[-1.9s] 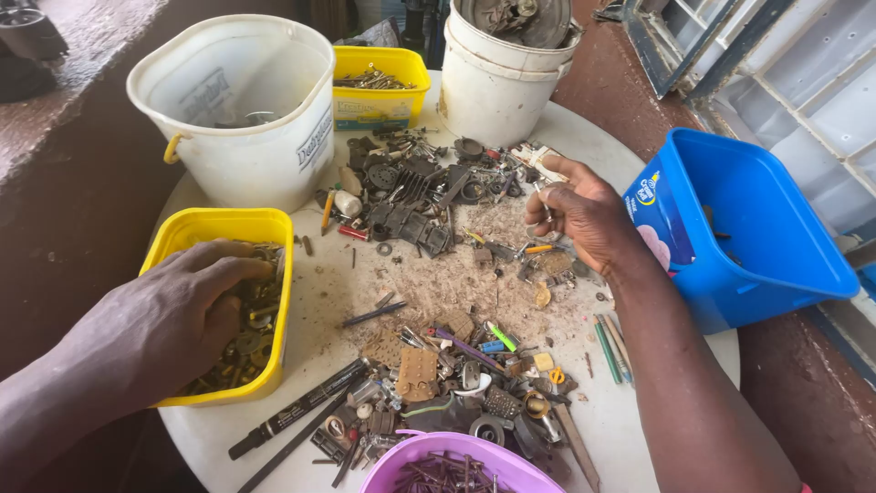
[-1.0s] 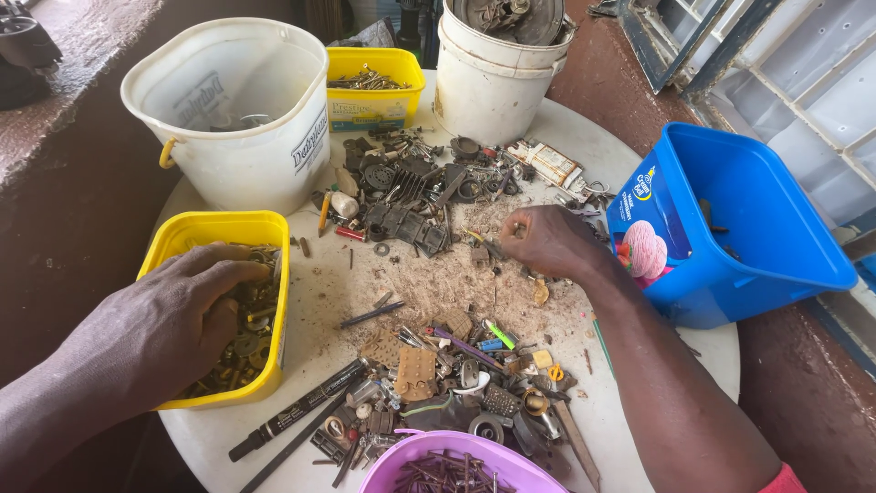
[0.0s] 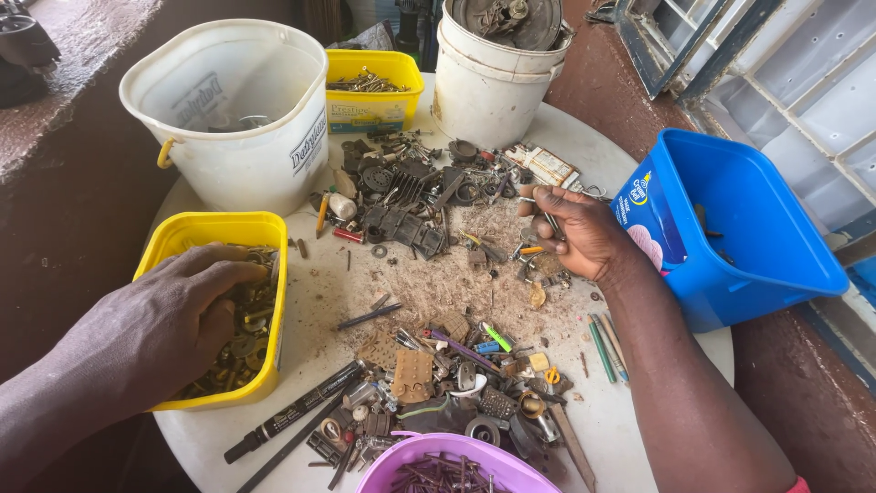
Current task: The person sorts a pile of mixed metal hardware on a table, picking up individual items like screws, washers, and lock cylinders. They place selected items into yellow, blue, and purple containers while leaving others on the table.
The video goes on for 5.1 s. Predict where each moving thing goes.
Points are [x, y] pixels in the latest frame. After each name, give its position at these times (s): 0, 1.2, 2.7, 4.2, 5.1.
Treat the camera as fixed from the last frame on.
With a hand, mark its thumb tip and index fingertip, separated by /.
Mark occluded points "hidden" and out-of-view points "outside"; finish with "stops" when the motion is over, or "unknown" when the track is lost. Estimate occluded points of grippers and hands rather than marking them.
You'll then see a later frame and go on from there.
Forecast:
long silver screw: [549, 216] [531, 209] [618, 170] hidden hidden
right hand: [538, 194]/[522, 193] [518, 216]/[513, 218] [653, 143]/[609, 113] [600, 171]/[595, 165] [473, 259]/[478, 247]

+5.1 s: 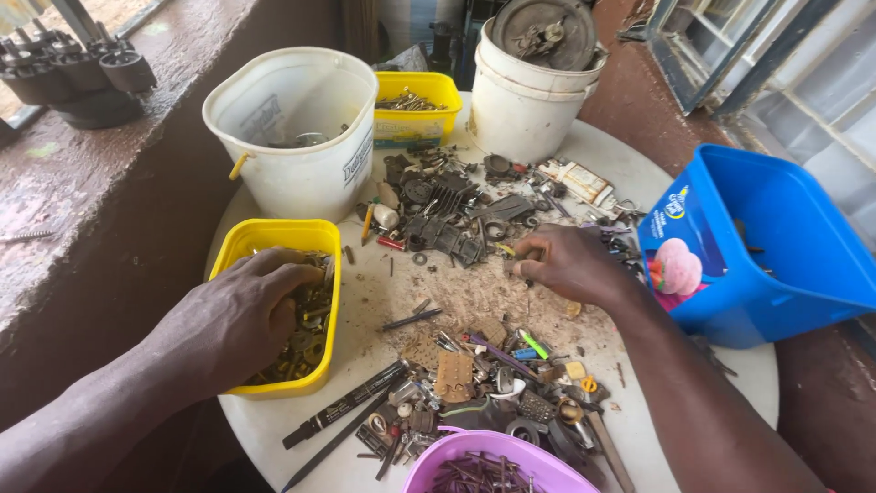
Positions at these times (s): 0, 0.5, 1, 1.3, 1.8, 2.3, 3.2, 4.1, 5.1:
small square brown metal piece: [513, 268] [520, 264] [536, 271] [562, 314] [762, 194] hidden hidden hidden hidden
right hand: [513, 268]/[517, 257] [509, 279]/[510, 263] [546, 262]/[527, 262] [574, 307]/[553, 307] [798, 197]/[782, 179] [552, 253]/[531, 253] [584, 217]/[571, 216] [563, 249]/[558, 245] [663, 355]/[650, 341]

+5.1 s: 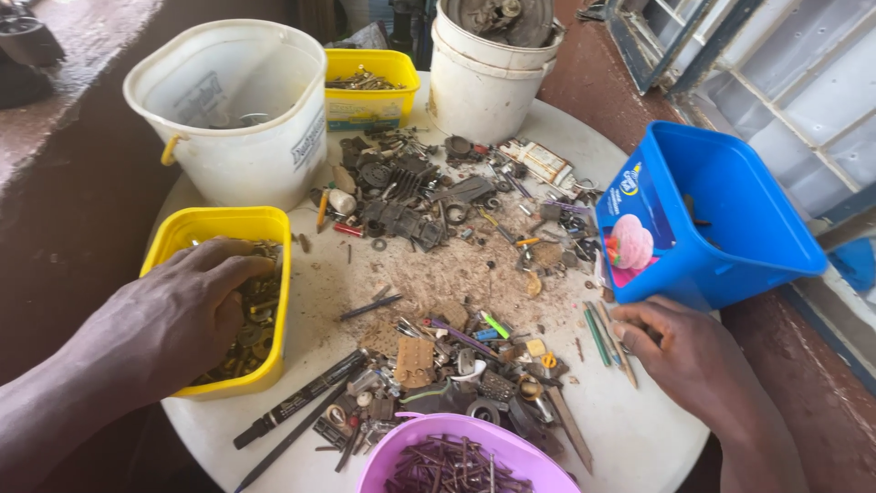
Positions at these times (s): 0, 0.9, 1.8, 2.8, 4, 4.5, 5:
right hand: [622, 329]/[611, 315] [635, 345]/[620, 323] [554, 241]/[550, 232] [601, 266]/[576, 260] [556, 195]/[544, 188] [603, 310]/[591, 301] [552, 259]/[544, 239]

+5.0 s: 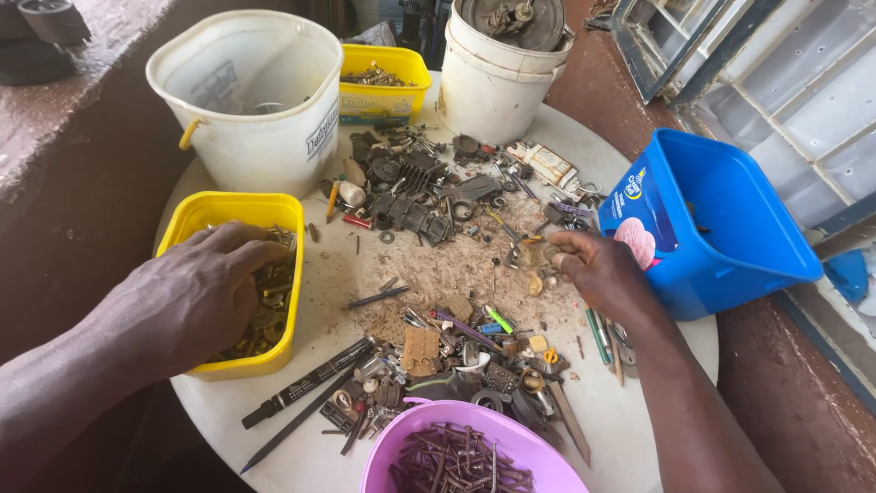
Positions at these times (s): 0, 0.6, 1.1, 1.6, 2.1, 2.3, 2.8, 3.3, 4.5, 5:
brown round disc: [552, 253] [720, 163] hidden hidden hidden hidden hidden hidden hidden hidden
right hand: [551, 257]/[544, 238] [721, 173]/[724, 154] [558, 276]/[534, 267] [559, 257]/[544, 254] [552, 251]/[533, 246] [552, 252]/[532, 246] [553, 254]/[529, 252] [524, 256]/[518, 247] [614, 206]/[596, 193] [574, 225]/[554, 223]

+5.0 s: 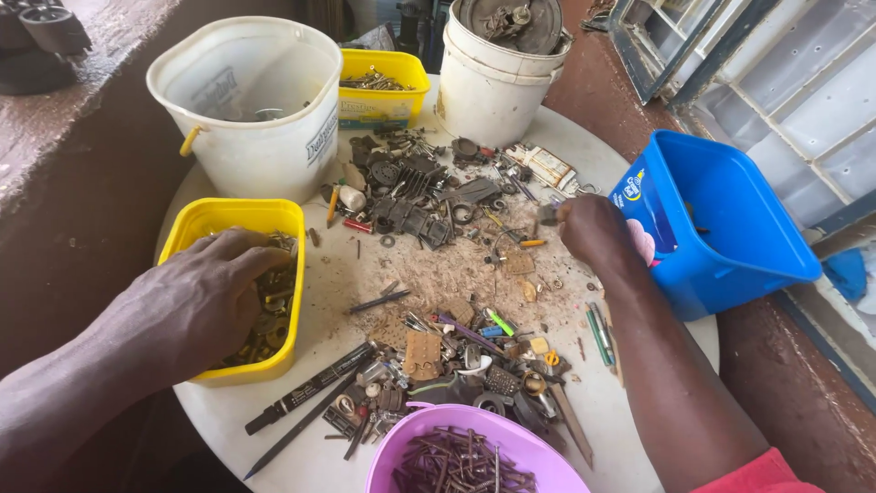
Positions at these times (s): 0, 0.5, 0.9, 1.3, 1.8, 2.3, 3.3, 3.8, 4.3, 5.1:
short silver pin: hidden hidden [530, 224] [561, 178] hidden hidden hidden hidden hidden hidden
small dark metal block: [546, 214] [518, 221] stops
right hand: [573, 227]/[554, 225] [546, 228]/[541, 242] [542, 231]/[537, 238] [561, 193]/[562, 188] [535, 232]/[530, 231] [540, 240]/[533, 245] [728, 156]/[692, 130] [530, 245]/[512, 245] [545, 246]/[524, 244] [609, 181]/[599, 167]

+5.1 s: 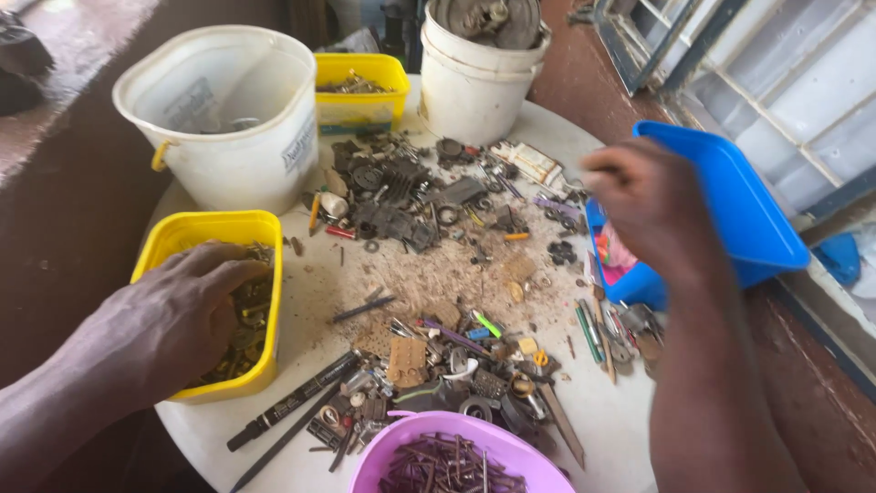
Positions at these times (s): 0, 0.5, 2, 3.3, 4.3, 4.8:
right hand: [593, 178]/[583, 164] [530, 227]/[537, 239] [474, 266]/[471, 259] [576, 191]/[566, 182] [530, 238]/[511, 237] [554, 211]/[535, 210]

